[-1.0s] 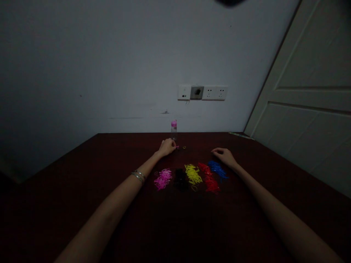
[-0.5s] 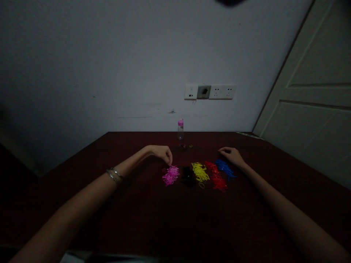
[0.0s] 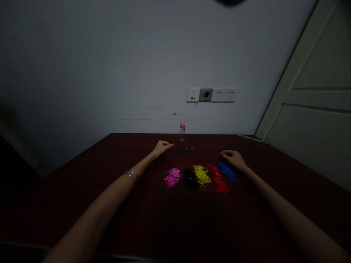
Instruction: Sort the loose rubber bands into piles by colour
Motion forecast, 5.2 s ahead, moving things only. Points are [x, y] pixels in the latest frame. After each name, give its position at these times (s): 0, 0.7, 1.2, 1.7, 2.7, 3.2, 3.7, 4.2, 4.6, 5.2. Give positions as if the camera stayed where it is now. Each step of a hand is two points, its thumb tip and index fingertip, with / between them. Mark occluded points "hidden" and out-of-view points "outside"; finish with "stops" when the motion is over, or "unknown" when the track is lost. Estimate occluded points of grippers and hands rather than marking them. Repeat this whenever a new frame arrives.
black rubber band: hidden hidden hidden hidden hidden hidden hidden [185, 160] [186, 167] hidden
left hand: [174, 145]/[171, 150] [166, 143]/[167, 149] [166, 145]/[167, 149] [166, 145]/[167, 150] [166, 145]/[167, 150] [174, 146]/[173, 148] [186, 150]/[186, 150] [184, 159]/[185, 161] [185, 167]/[186, 166] [170, 147]/[169, 150]
right hand: [223, 155]/[221, 155] [202, 147]/[197, 145] [195, 148]/[191, 147] [197, 145]/[192, 142] [212, 152]/[206, 152] [223, 154]/[219, 151] stops

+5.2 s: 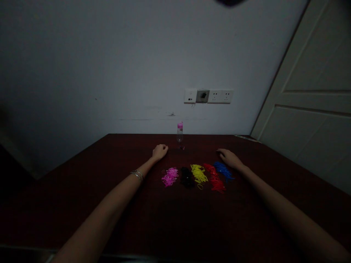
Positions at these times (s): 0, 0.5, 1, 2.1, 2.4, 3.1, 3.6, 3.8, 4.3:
right hand: [221, 154]/[217, 151] [197, 149]/[195, 149] [183, 150]/[183, 148] [188, 149]/[186, 149] [188, 148]/[185, 146] [189, 148]/[188, 147] [187, 147]/[187, 148] [189, 148]/[188, 148] [186, 150]/[186, 152]

